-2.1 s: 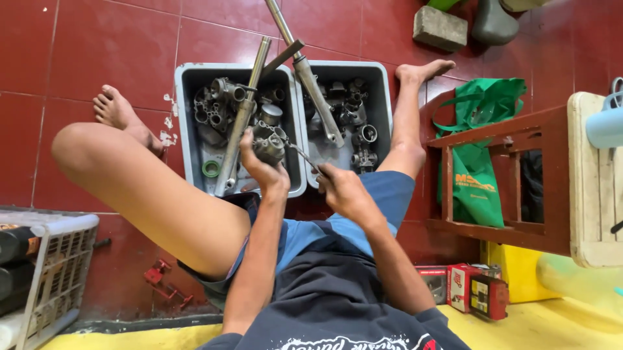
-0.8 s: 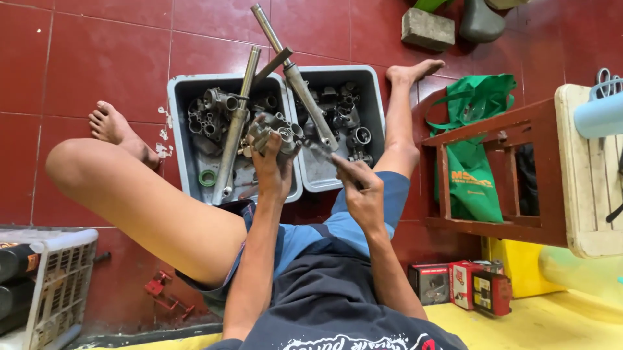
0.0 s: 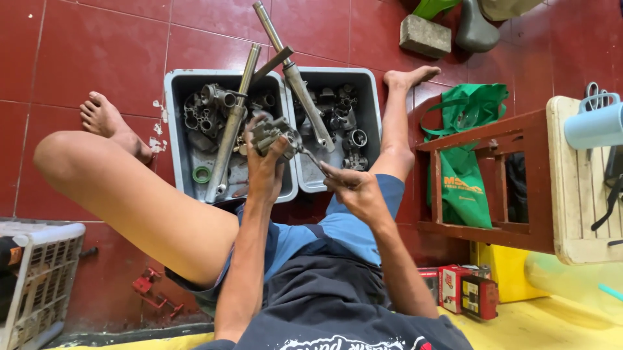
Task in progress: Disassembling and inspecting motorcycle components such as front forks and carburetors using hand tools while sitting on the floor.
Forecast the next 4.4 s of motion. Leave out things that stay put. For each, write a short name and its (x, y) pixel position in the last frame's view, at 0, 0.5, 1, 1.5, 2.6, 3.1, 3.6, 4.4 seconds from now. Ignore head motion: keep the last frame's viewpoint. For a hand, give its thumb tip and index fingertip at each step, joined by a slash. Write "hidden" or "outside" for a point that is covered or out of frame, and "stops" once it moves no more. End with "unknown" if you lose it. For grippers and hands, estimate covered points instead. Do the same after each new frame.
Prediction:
grey metal carburetor body: (274, 137) (297, 141) (283, 138) (285, 135) (312, 135) (314, 127) (288, 124) (283, 128)
steel wrench: (319, 164) (329, 139) (324, 152) hidden (318, 84) (320, 138) (321, 184) (306, 187)
left hand: (285, 135)/(262, 115) (326, 148)/(293, 127) (274, 124)/(281, 128) (307, 137)/(284, 120) (304, 136)/(308, 118) (296, 153)/(299, 150) (260, 119)/(290, 100) (264, 123)/(287, 104)
right hand: (326, 182)/(322, 167) (343, 141)/(341, 145) (326, 167)/(325, 156) (318, 118)/(313, 124) (350, 100)/(325, 97) (312, 183)/(319, 185) (334, 200)/(311, 217) (316, 202)/(302, 228)

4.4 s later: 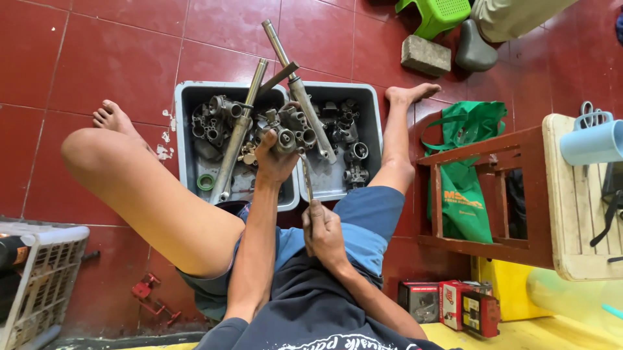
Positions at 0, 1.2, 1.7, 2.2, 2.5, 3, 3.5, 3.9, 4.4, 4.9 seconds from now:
grey metal carburetor body: (288, 130) (290, 131) (277, 126) (273, 124) (273, 135) (287, 139) (283, 133) (281, 131) (281, 130) (304, 156)
steel wrench: (309, 187) (327, 173) (294, 185) (284, 186) (313, 158) (276, 180) (283, 195) (282, 194) (305, 178) hidden
left hand: (271, 125)/(293, 108) (272, 117)/(286, 119) (245, 119)/(277, 106) (246, 116)/(268, 103) (256, 121)/(286, 107) (274, 120)/(289, 122) (258, 122)/(294, 108) (254, 123)/(289, 106) (257, 116)/(286, 109) (297, 141)/(306, 139)
right hand: (318, 201)/(303, 226) (329, 178)/(326, 174) (297, 202)/(289, 210) (283, 201)/(278, 215) (338, 163)/(337, 157) (325, 163)/(312, 158) (275, 209)/(277, 209) (274, 208)/(275, 212) (314, 197)/(309, 202) (329, 128)/(326, 133)

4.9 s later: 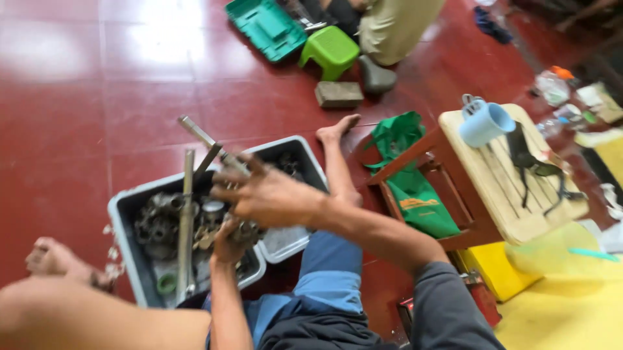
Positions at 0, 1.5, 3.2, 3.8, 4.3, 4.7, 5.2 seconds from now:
grey metal carburetor body: (245, 230) (209, 216) (234, 224) (237, 230) (223, 219) (205, 216) (200, 221)
steel wrench: hidden (231, 270) (244, 261) (234, 269) (228, 158) (231, 278) (226, 278)
left hand: (234, 219)/(243, 214) (176, 223)/(202, 193) (243, 226)/(243, 209) (231, 213)/(247, 209) (200, 215)/(225, 198) (182, 217)/(205, 190) (177, 225)/(195, 191)
right hand: (242, 207)/(240, 213) (233, 282)/(234, 283) (254, 272)/(255, 272) (237, 307)/(235, 298) (242, 179)/(241, 160) (234, 300)/(232, 299) (227, 297)/(228, 299)

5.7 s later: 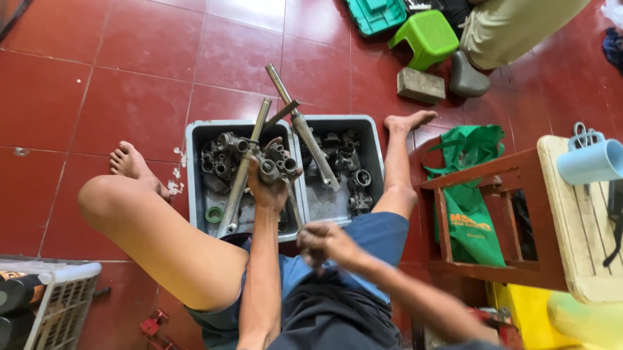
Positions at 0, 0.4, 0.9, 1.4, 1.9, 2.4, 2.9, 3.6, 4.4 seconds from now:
grey metal carburetor body: (276, 163) (314, 194) (283, 165) (282, 169) (272, 166) (301, 171) (276, 166) (282, 169) (285, 166)
steel wrench: (300, 222) (316, 161) (314, 220) (289, 228) (291, 224) (306, 200) (316, 198) (319, 191) (318, 205)
left hand: (247, 158)/(274, 144) (300, 175)/(316, 178) (261, 153)/(282, 153) (261, 156)/(279, 150) (249, 159)/(273, 137) (297, 150)/(303, 160) (253, 146)/(274, 156) (257, 153)/(285, 150) (271, 157)/(284, 156)
right hand: (302, 236)/(302, 246) (323, 160)/(330, 156) (302, 236)/(302, 235) (283, 243)/(283, 248) (299, 237)/(297, 243) (293, 216)/(296, 216) (329, 225)/(327, 212) (328, 216)/(320, 212) (326, 221)/(317, 220)

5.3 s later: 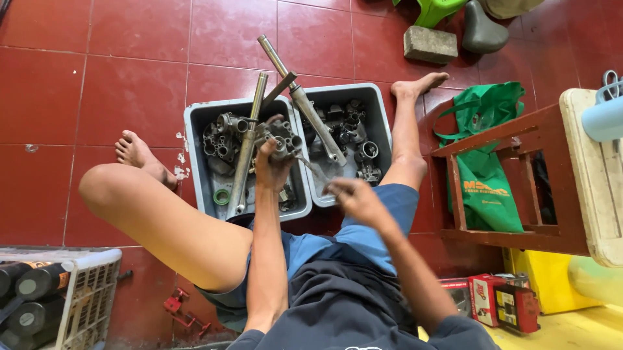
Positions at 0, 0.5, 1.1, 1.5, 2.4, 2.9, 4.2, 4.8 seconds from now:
grey metal carburetor body: (279, 141) (300, 148) (278, 145) (310, 167) (280, 139) (286, 143) (297, 152) (297, 150)
steel wrench: (320, 175) (310, 169) (316, 167) (338, 174) (324, 139) (311, 144) stops
left hand: (276, 136)/(276, 121) (295, 136)/(301, 133) (257, 135)/(278, 131) (321, 170)/(314, 160) (263, 124)/(274, 131) (282, 132)/(283, 139) (302, 132)/(295, 137) (302, 132)/(295, 135)
right hand: (330, 192)/(325, 189) (294, 186)/(293, 177) (326, 176)/(321, 173) (345, 165)/(348, 166) (324, 153)/(323, 146) (302, 145)/(302, 148) (312, 154)/(310, 150) (309, 151)/(310, 150)

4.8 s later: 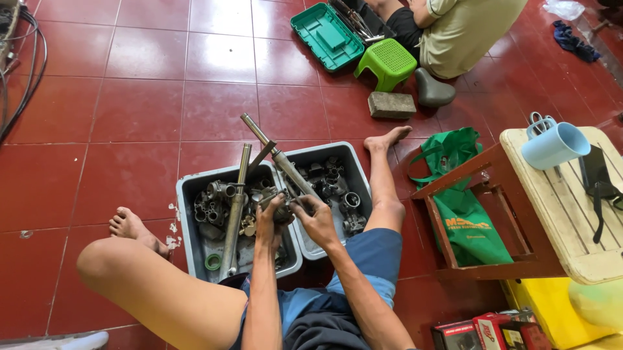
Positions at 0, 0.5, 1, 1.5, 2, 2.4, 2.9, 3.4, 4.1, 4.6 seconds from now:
grey metal carburetor body: (279, 209) (278, 209) (280, 205) (279, 205) (278, 207) (278, 208) (278, 206) (277, 205) (276, 207) (265, 212)
steel wrench: (295, 201) (294, 201) (295, 195) (295, 195) (296, 196) (297, 202) (300, 205) (299, 201) (301, 201) (307, 195)
left hand: (282, 192)/(277, 195) (282, 192)/(278, 195) (283, 191)/(276, 193) (282, 190)/(276, 193) (282, 191)/(276, 193) (281, 191)/(276, 193) (285, 190)/(278, 191) (287, 191)/(277, 189) (284, 192)/(274, 192) (257, 193)/(262, 198)

